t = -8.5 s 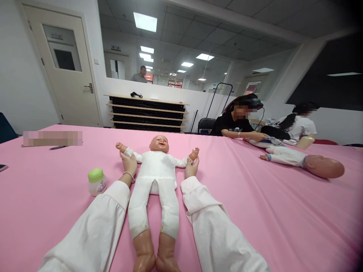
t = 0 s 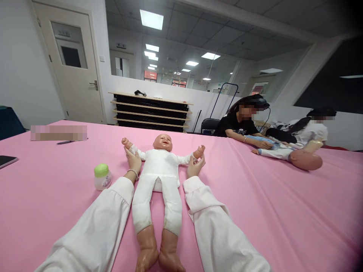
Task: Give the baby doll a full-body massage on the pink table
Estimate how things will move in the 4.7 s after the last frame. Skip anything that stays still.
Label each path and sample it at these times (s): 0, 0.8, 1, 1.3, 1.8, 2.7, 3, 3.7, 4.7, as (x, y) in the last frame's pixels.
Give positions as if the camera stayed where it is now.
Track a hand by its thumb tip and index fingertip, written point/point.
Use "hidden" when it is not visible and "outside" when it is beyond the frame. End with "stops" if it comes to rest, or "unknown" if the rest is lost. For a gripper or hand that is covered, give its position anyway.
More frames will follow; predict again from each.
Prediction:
left hand: (137, 152)/(124, 145) (143, 153)/(135, 142) (135, 153)/(122, 149) unknown
right hand: (193, 156)/(202, 152) (188, 157)/(194, 151) unknown

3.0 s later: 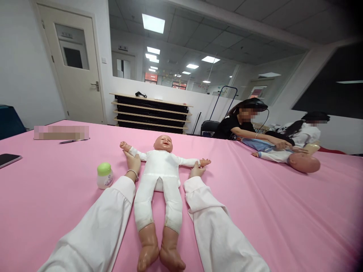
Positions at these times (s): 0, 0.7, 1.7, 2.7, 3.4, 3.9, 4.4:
left hand: (137, 154)/(123, 148) (139, 154)/(126, 144) (145, 157)/(152, 146) (138, 153)/(125, 145) (146, 156)/(149, 145) unknown
right hand: (198, 161)/(204, 159) (192, 159)/(201, 156) (178, 164)/(174, 155) (192, 159)/(199, 154) (180, 162)/(179, 153) (197, 157)/(199, 156) (197, 158)/(202, 156)

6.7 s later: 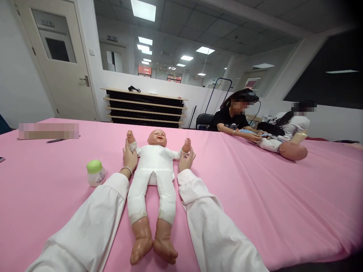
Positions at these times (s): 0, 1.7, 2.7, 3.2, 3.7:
left hand: (134, 150)/(126, 138) (138, 148)/(134, 137) (133, 150)/(121, 138) unknown

